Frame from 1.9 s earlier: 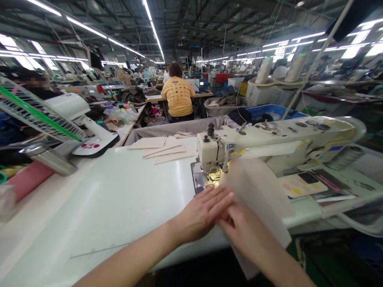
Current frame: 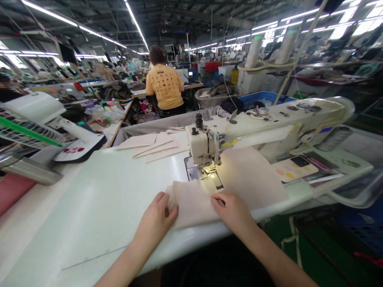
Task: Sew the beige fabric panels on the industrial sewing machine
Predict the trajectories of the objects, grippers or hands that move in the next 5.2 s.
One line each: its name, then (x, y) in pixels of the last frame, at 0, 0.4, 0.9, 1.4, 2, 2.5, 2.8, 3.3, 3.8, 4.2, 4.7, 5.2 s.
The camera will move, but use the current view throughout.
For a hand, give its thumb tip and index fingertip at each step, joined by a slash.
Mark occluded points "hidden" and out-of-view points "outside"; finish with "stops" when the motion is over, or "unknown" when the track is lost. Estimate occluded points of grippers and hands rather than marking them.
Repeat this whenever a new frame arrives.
beige fabric panel: (194, 203) (184, 203) (180, 194) (181, 192) (176, 178) (173, 167) (172, 166) (168, 175) (186, 194) (186, 198) (182, 198) (180, 195)
left hand: (173, 204)/(171, 205) (202, 206)/(205, 188) (196, 197)/(200, 180) (196, 197)/(202, 183) (190, 193)/(204, 189) (186, 174)/(199, 171) (189, 175)/(196, 169) (179, 188)/(186, 178) (165, 188)/(172, 170) (174, 206)/(182, 191) (198, 198)/(202, 182) (197, 195)/(202, 179)
right hand: (214, 199)/(211, 203) (211, 198)/(206, 199) (206, 192)/(200, 189) (207, 192)/(202, 191) (208, 192)/(203, 191) (205, 184)/(201, 184) (206, 191)/(201, 189) (211, 195)/(205, 192) (215, 190)/(210, 187) (194, 212)/(189, 196) (206, 198)/(202, 190) (206, 194)/(202, 187)

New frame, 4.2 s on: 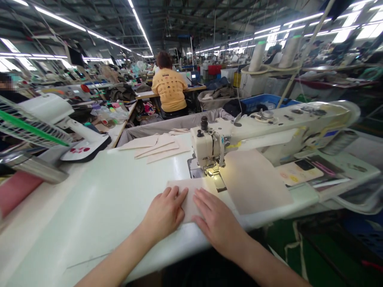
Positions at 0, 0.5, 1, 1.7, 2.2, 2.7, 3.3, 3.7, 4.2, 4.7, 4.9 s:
beige fabric panel: (190, 199) (186, 199) (184, 195) (182, 183) (178, 168) (176, 167) (176, 164) stops
beige fabric panel: (256, 181) (256, 181) (256, 181) (256, 181) (256, 181) (258, 179) (255, 180) (219, 227) (195, 206) (194, 202) (192, 202)
left hand: (177, 207)/(186, 192) (202, 199)/(206, 184) (201, 197)/(205, 181) (201, 206)/(210, 197) (196, 180)/(203, 174) (199, 183)/(203, 172) (202, 188)/(208, 180) (196, 230)/(212, 219) (175, 221)/(184, 221) (177, 198)/(175, 202) (175, 198)/(172, 205)
right hand: (198, 213)/(194, 197) (210, 199)/(206, 191) (210, 196)/(206, 189) (214, 200)/(210, 198) (211, 184)/(210, 182) (225, 177)/(225, 182) (232, 174)/(235, 182) (216, 223)/(211, 226) (224, 222)/(218, 223) (216, 197)/(215, 197) (215, 194)/(212, 196)

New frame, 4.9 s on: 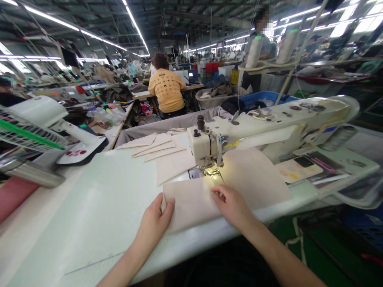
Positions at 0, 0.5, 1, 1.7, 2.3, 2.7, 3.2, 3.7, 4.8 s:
beige fabric panel: (191, 203) (192, 204) (193, 202) (183, 196) (180, 195) (179, 184) (172, 172) (171, 174) (179, 202)
left hand: (173, 199)/(171, 206) (173, 198)/(171, 204) (186, 199)/(193, 181) (202, 196)/(205, 181) (203, 210)/(213, 200) (201, 202)/(209, 193) (197, 180)/(203, 174) (196, 178)/(197, 166) (177, 207)/(186, 194)
right hand: (214, 194)/(211, 196) (213, 193)/(210, 194) (212, 196)/(209, 198) (210, 192)/(203, 188) (215, 204)/(209, 199) (212, 195)/(206, 193) (208, 184)/(205, 184) (211, 194)/(206, 191) (219, 192)/(213, 187)

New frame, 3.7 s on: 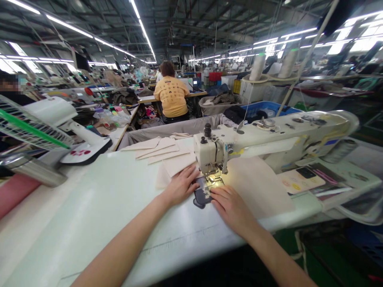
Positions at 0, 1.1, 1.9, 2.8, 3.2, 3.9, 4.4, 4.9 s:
beige fabric panel: (174, 178) (183, 206) (185, 205) (185, 200) (183, 199) (179, 182) (176, 177) (172, 180)
left hand: (198, 184)/(200, 172) (179, 212)/(189, 199) (204, 205)/(208, 190) (203, 200)/(208, 186) (205, 213)/(214, 203) (201, 195)/(207, 188) (199, 186)/(205, 178) (194, 186)/(196, 179)
right hand: (213, 200)/(208, 197) (223, 198)/(216, 194) (212, 207)/(207, 198) (212, 200)/(206, 194) (216, 209)/(211, 205) (212, 193)/(209, 192) (211, 202)/(208, 196) (217, 203)/(213, 201)

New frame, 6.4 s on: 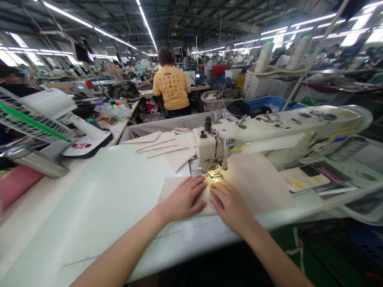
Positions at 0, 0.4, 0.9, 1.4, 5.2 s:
beige fabric panel: (184, 197) (182, 196) (180, 183) (175, 171) hidden
bunch of folded beige panels: (152, 141) (152, 141) (152, 141) (152, 141) (182, 127)
left hand: (204, 203)/(209, 184) (206, 214)/(215, 204) (203, 204)/(211, 197) (198, 182)/(207, 176) (194, 133)/(192, 133)
right hand: (212, 197)/(207, 192) (217, 207)/(210, 199) (214, 196)/(208, 194) (211, 189)/(206, 184) unknown

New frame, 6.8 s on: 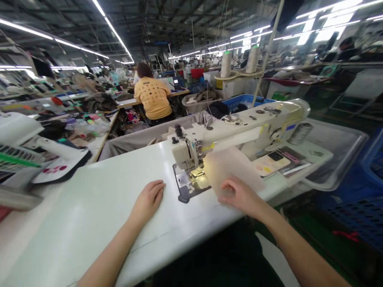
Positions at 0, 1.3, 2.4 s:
right hand: (221, 196)/(223, 192) (219, 197)/(230, 199) (227, 196)/(228, 201)

